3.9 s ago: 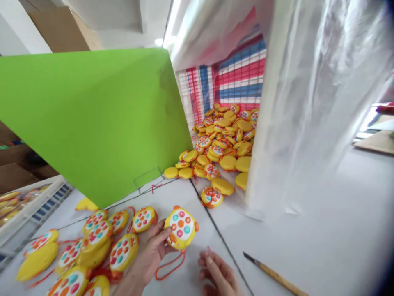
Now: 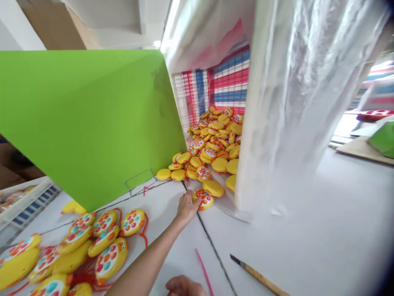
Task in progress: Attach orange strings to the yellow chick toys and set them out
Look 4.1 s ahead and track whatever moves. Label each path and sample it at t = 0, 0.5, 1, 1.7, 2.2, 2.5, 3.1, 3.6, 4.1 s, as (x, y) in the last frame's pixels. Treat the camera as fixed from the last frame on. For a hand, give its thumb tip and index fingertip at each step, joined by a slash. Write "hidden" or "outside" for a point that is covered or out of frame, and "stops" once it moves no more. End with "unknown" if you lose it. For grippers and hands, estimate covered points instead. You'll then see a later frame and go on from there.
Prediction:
yellow chick toy with orange string: (204, 199) (212, 206) (174, 243) outside outside outside outside outside outside
left hand: (201, 198)/(197, 195) (208, 198)/(205, 198) (174, 237)/(175, 234) outside/(158, 269) outside/(157, 274) outside/(150, 275) outside/(151, 278) outside/(140, 282) outside/(141, 281)

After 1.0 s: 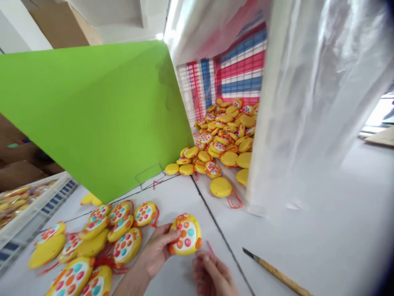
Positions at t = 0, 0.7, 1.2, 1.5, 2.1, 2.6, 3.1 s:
yellow chick toy with orange string: (185, 234) (173, 294) (170, 295) (167, 294) outside outside outside
left hand: (186, 229)/(186, 226) outside/(171, 258) outside/(170, 262) (165, 289)/(163, 263) outside/(164, 265) (152, 287)/(155, 268) (144, 286)/(155, 268)
right hand: (202, 250)/(195, 252) (185, 274)/(182, 275) (184, 274)/(178, 267) (191, 266)/(180, 262) (181, 275)/(173, 270) stops

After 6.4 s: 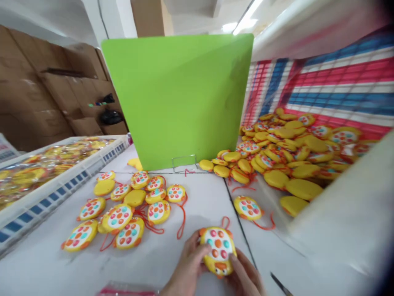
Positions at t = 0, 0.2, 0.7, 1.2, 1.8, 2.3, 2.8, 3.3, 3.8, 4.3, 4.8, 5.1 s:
yellow chick toy with orange string: (218, 250) (209, 259) (203, 278) (197, 269) (205, 272) (180, 232) (189, 228) stops
yellow chick toy with orange string: (248, 207) (248, 207) (248, 207) (248, 207) (248, 207) (248, 207) (248, 207) (278, 219) (288, 261) (248, 285) (228, 268) (231, 277)
left hand: (210, 243)/(210, 231) (205, 249)/(205, 239) (202, 264)/(198, 262) (196, 251)/(195, 250) (202, 267)/(202, 255) (180, 232)/(176, 224) (237, 214)/(233, 205) (261, 213)/(254, 205) (234, 221)/(230, 229) (213, 246)/(211, 242) (206, 243)/(203, 238) (200, 242)/(206, 243)
right hand: (228, 254)/(222, 246) (221, 257)/(214, 247) (211, 272)/(203, 263) (212, 265)/(205, 254) (211, 266)/(209, 253) (211, 267)/(206, 255) (225, 256)/(215, 253) (235, 251)/(222, 249) (244, 249)/(235, 239) (227, 257)/(218, 245) (232, 255)/(223, 245) (222, 258)/(215, 249)

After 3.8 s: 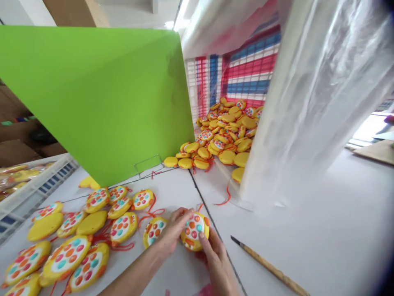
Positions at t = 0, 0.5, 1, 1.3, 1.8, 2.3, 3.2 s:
yellow chick toy with orange string: (195, 231) (181, 254) (172, 249) (176, 255) (174, 258) (170, 263) (119, 221)
left hand: (192, 207)/(192, 216) (174, 239)/(176, 235) (167, 239)/(168, 235) (161, 242)/(171, 238) (152, 249)/(171, 247) (170, 268)/(170, 248) (124, 225)/(118, 220)
right hand: (201, 229)/(198, 222) (187, 243)/(182, 235) (190, 240)/(186, 233) (182, 246)/(180, 240) (181, 246)/(178, 244) (183, 244)/(177, 243) (187, 241)/(181, 242)

